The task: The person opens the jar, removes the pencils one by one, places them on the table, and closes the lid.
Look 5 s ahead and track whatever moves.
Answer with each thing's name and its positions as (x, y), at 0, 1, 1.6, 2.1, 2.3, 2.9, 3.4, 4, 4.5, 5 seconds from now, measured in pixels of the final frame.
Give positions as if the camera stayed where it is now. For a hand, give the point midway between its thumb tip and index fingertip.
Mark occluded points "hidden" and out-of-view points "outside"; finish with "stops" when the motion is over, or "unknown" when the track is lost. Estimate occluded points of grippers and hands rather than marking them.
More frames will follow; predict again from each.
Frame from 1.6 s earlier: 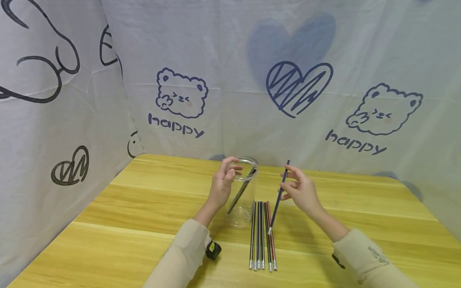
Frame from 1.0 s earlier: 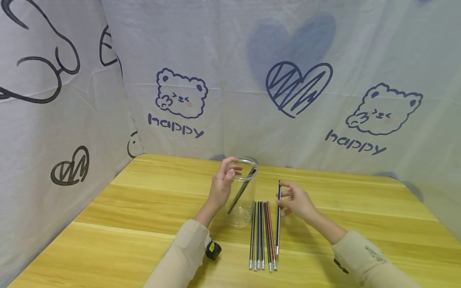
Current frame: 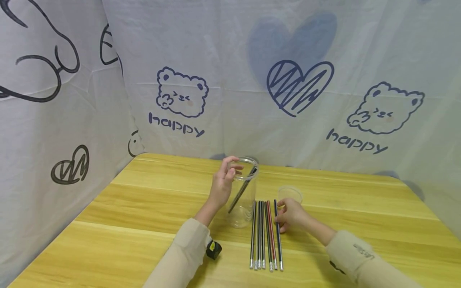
right hand: (273, 209) (271, 210) (272, 194) (271, 184) (271, 180) (265, 167) (258, 164) (252, 167) (249, 167) (245, 168)

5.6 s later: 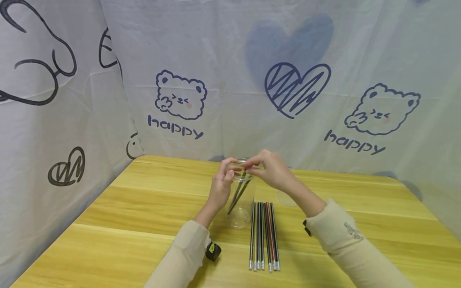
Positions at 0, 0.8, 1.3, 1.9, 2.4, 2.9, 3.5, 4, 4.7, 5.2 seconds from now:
teal pencil: (237, 190) (245, 178) (247, 169) (257, 157) (259, 153) (270, 148) (281, 143) (289, 142) (289, 158) (290, 170)
right hand: (242, 168) (252, 149) (259, 141) (268, 140) (270, 133) (279, 130) (288, 130) (300, 124) (292, 142) (290, 153)

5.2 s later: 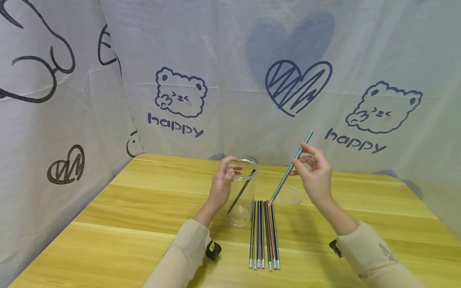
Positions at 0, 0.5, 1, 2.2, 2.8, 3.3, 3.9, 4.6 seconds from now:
teal pencil: (291, 168) (288, 182) (286, 196) (281, 225) (280, 232) stops
right hand: (291, 152) (288, 164) (282, 175) (274, 200) (274, 210) (272, 214) (272, 210) (271, 189)

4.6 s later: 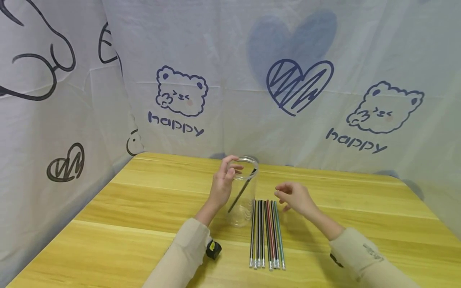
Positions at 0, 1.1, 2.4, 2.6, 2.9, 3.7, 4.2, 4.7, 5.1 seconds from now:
navy and silver striped pencil: (242, 191) (242, 191) (236, 189) (236, 189) (237, 190) (247, 175) (248, 165) (258, 161) (262, 157)
right hand: (271, 189) (255, 166) (241, 165) (241, 166) (240, 164) (258, 142) (259, 143) (263, 135) (263, 140)

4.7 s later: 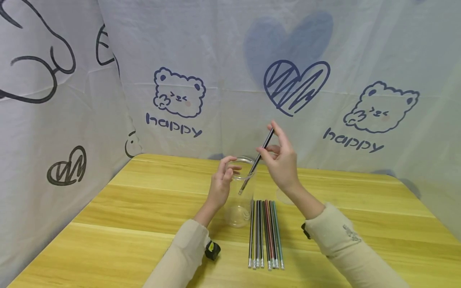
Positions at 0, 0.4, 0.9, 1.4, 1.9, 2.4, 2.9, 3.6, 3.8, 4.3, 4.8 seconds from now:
navy and silver striped pencil: (256, 162) (260, 157) (271, 144) (286, 137) (291, 146) (291, 168) (290, 190) (290, 220) (288, 227) (286, 237) (285, 234)
right hand: (261, 136) (261, 141) (270, 134) (283, 129) (291, 136) (291, 153) (286, 170) (282, 196) (280, 203) (275, 215) (275, 215)

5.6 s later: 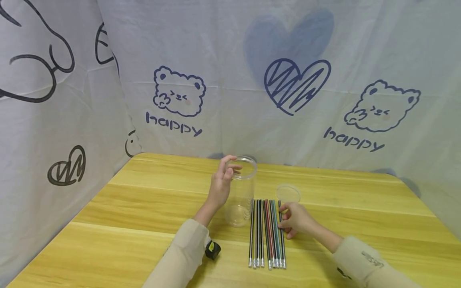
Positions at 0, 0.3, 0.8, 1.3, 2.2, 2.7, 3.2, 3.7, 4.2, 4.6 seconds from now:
right hand: (275, 215) (275, 213) (282, 203) (288, 196) (288, 203) (290, 206) (291, 207) (291, 201) (289, 183) (290, 181)

